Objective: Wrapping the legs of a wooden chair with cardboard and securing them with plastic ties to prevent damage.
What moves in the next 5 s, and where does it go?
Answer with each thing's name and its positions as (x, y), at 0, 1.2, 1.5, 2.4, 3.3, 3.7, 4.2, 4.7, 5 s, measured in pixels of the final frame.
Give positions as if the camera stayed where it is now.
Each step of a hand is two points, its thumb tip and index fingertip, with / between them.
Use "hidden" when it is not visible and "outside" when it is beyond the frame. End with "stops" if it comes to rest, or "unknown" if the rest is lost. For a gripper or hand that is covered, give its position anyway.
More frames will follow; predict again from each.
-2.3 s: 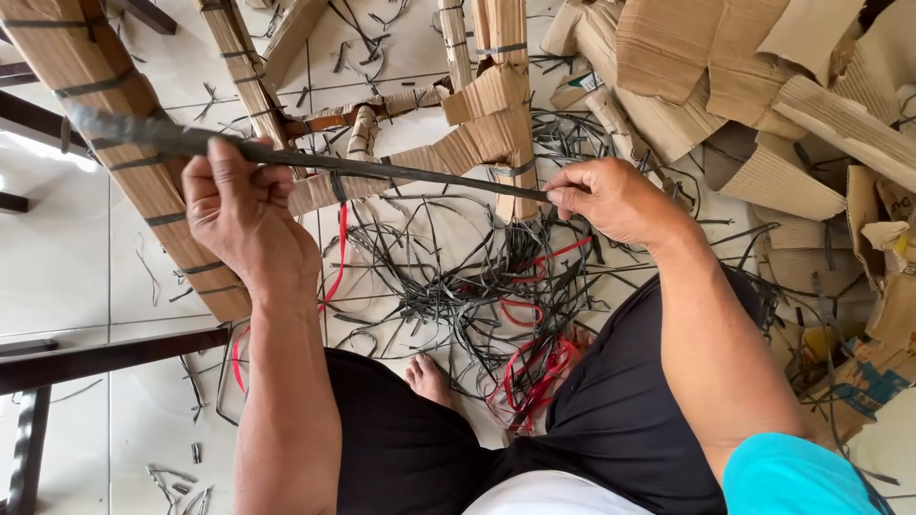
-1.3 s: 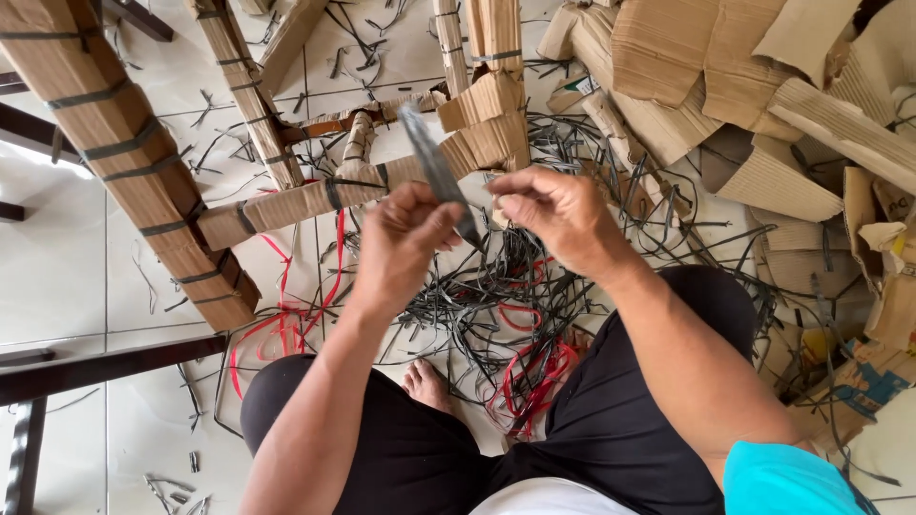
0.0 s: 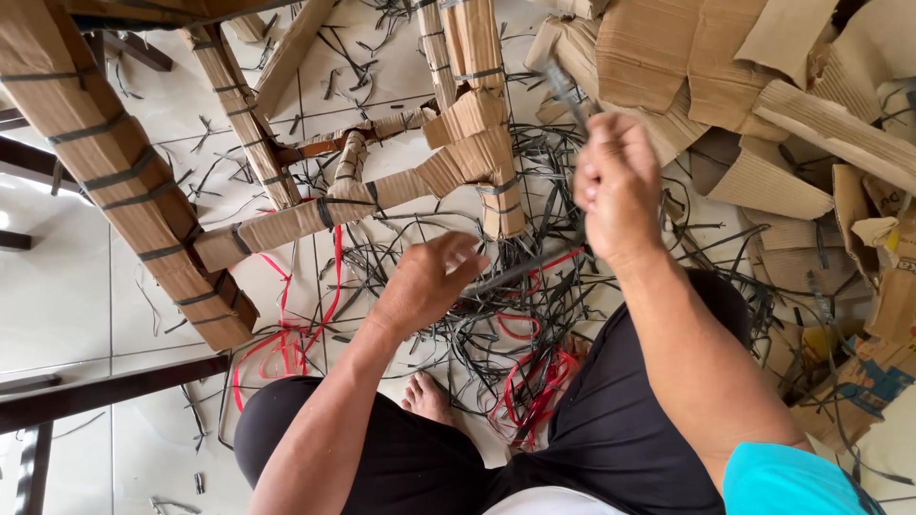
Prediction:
black plastic tie strip: (584, 122) (537, 131) (573, 116) (532, 130) hidden hidden hidden (511, 108) (512, 103)
left hand: (485, 260)/(480, 244) (490, 126)/(474, 113) (479, 114)/(478, 119) (486, 109)/(487, 132) (485, 122)/(472, 114) (465, 126)/(476, 115) (462, 124)/(467, 127) (464, 119)/(461, 129) (481, 127)/(486, 146)
right hand: (603, 122)/(595, 122) (563, 154)/(552, 141) (593, 142)/(582, 124) (552, 151)/(543, 131) (500, 112)/(481, 106) (502, 120)/(483, 113) (502, 120)/(486, 113) (523, 98)/(522, 116) (525, 97)/(526, 127)

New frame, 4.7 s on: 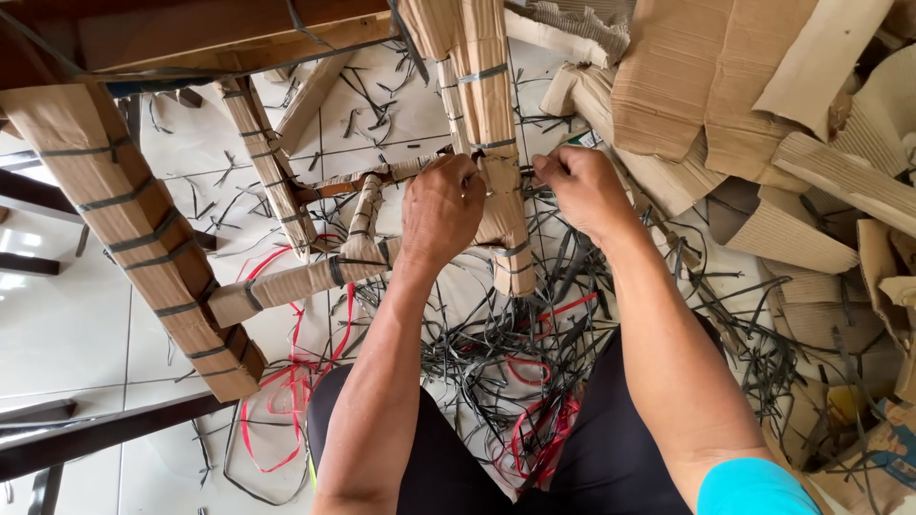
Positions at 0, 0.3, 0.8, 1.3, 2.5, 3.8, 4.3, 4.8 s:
black plastic tie strip: (524, 172) (524, 173) (497, 252) (513, 230) (521, 189) (528, 200) (489, 158) (501, 168)
left hand: (477, 182)/(474, 190) (494, 192)/(498, 210) (499, 182)/(502, 193) (510, 199)/(516, 216) (497, 203)/(497, 187) (449, 197)/(459, 150) (448, 172)/(452, 180) (449, 198)/(467, 189)
right hand: (536, 163)/(534, 180) (537, 170)/(538, 198) (488, 295)/(489, 303) (523, 198)/(505, 173) (530, 189)/(533, 188) (551, 172)/(546, 167) (568, 153)/(560, 148) (549, 190)/(537, 176)

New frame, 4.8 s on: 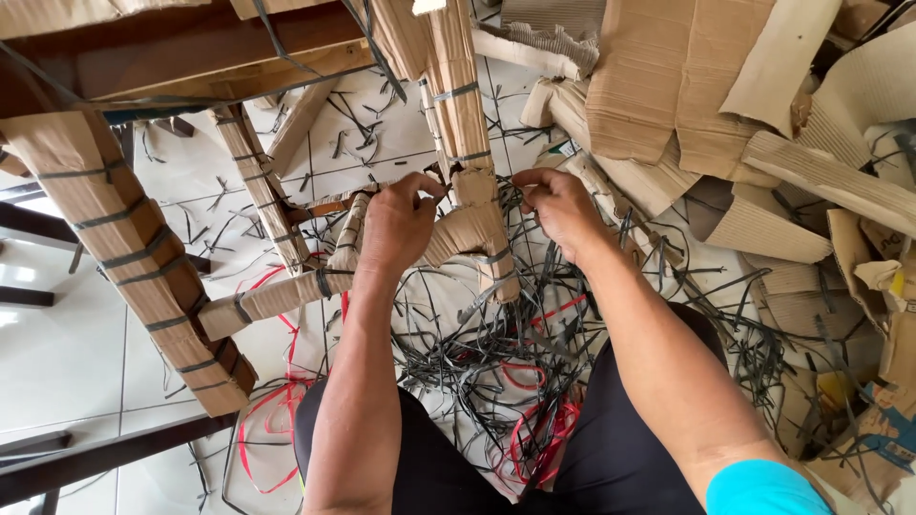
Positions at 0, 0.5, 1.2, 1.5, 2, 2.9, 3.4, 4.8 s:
black plastic tie strip: (479, 175) (495, 199) (480, 205) (483, 209) (478, 214) (482, 202) (478, 200) (465, 186)
left hand: (431, 205)/(447, 195) (474, 204)/(489, 193) (461, 205)/(459, 189) (475, 220)/(466, 200) (473, 234)/(464, 212) (474, 195)/(481, 200) (464, 202)/(469, 188) (430, 180)/(446, 192)
right hand: (527, 193)/(515, 181) (520, 181)/(507, 203) (478, 277)/(465, 275) (495, 198)/(480, 206) (483, 183)/(477, 190) (498, 213)/(485, 199) (493, 213)/(486, 209) (498, 180)/(490, 196)

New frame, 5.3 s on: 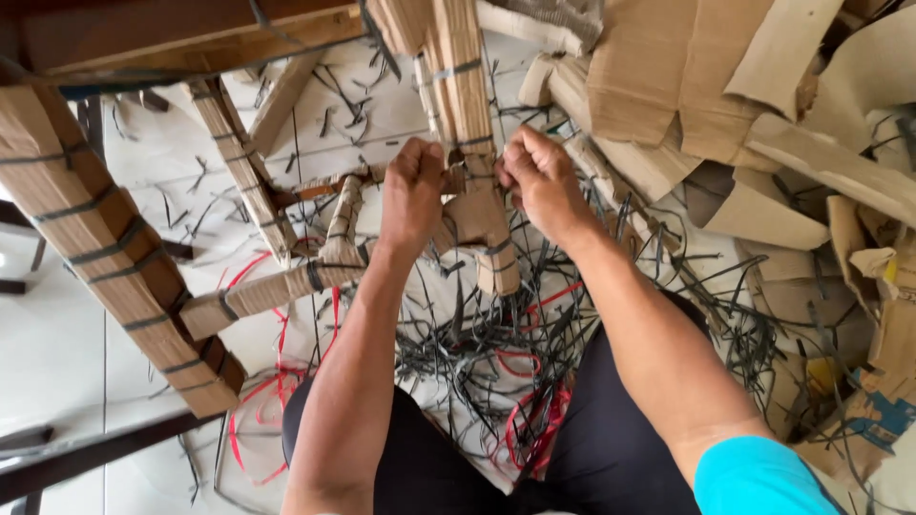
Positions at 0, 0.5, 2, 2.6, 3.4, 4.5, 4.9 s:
black plastic tie strip: (472, 172) (474, 176) (477, 187) (476, 186) (475, 184) (468, 178) (459, 195)
left hand: (436, 149)/(446, 174) (444, 190)/(447, 184) (486, 181)/(487, 209) (488, 200)/(485, 197) (468, 196)/(458, 166) (420, 148)/(431, 177) (413, 206)/(420, 223)
right hand: (514, 146)/(511, 169) (523, 159)/(521, 178) (486, 201)/(484, 207) (496, 194)/(480, 174) (489, 189)/(490, 184) (512, 145)/(509, 161) (529, 172)/(530, 181)

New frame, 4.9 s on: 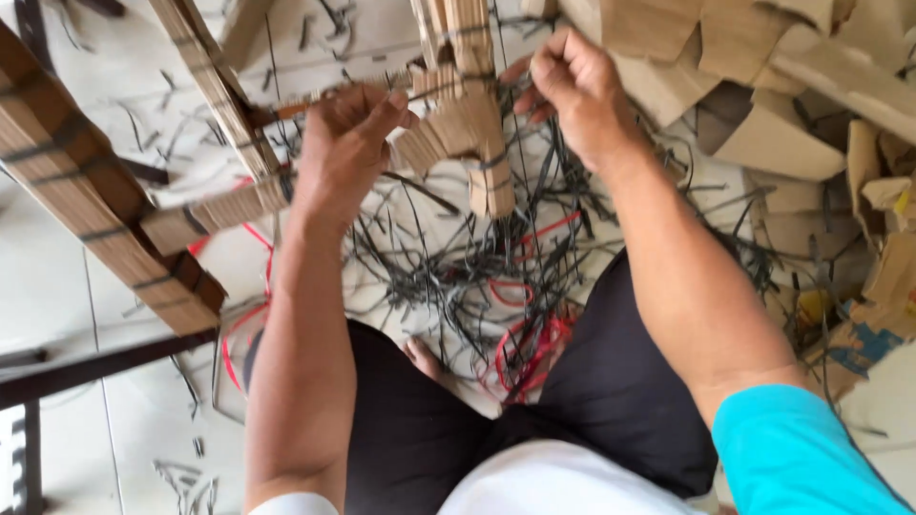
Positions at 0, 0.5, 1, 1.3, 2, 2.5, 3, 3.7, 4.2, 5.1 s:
black plastic tie strip: (451, 89) (404, 130) (439, 128) (442, 134) (435, 136) (435, 139) (426, 135) (432, 126) (432, 125) (451, 110)
red-handled scissors: (511, 279) (511, 279) (511, 279) (511, 279) (511, 279) (496, 279) (496, 269) (498, 259) (494, 261) (473, 262)
left hand: (398, 100)/(406, 122) (361, 181)/(372, 190) (385, 169)/(383, 192) (382, 172)/(372, 196) (374, 185)/(358, 208) (377, 180)/(361, 203) (375, 178)/(362, 200) (383, 178)/(369, 199) (381, 181)/(370, 202) (466, 268)/(459, 255)
right hand: (532, 62)/(533, 74) (519, 258)/(516, 266) (515, 290)/(505, 279) (498, 282)/(491, 265) (504, 258)/(500, 263) (477, 255)/(489, 268) (495, 284)/(489, 262) (524, 266)/(512, 257) (510, 253)/(516, 261) (496, 251)/(489, 251)

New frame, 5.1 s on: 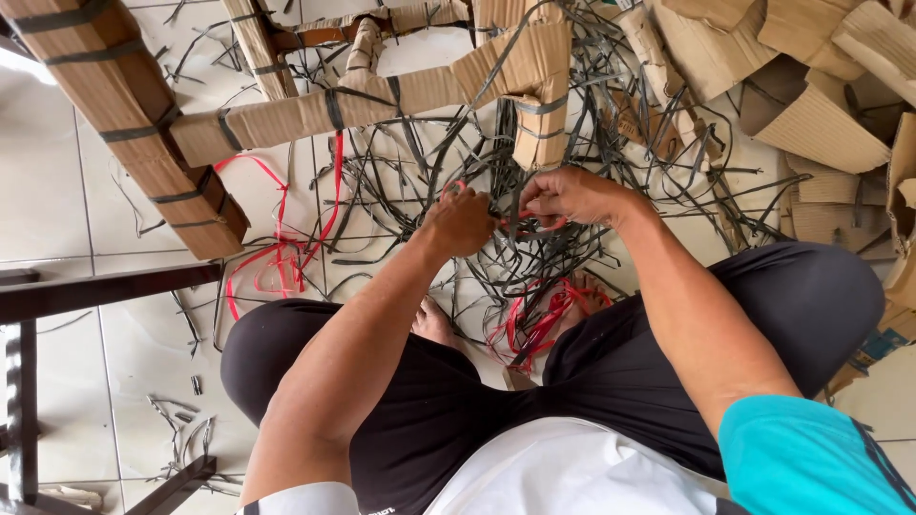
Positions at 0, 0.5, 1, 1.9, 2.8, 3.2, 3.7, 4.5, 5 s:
black plastic tie strip: (504, 54) (504, 54) (504, 54) (504, 54) (504, 54) (504, 54) (510, 29) (528, 17) outside
red-handled scissors: (501, 219) (494, 221) (485, 211) (487, 224) (493, 215) (582, 156) (653, 84) (570, 120) (592, 115)
left hand: (493, 225)/(485, 212) (511, 235)/(502, 234) (467, 211)/(459, 216) (494, 232)/(497, 220) (508, 205)/(505, 209) (619, 135)/(634, 134) (493, 74)/(489, 50) (484, 46)/(496, 49) (461, 25)/(483, 32)
right hand: (531, 208)/(522, 208) (515, 211)/(510, 212) (505, 221)/(491, 205) (506, 221)/(505, 208) (574, 206)/(578, 219) (586, 216)/(559, 158) (630, 166)/(636, 86) (571, 147)/(557, 118) (603, 138)/(568, 118)

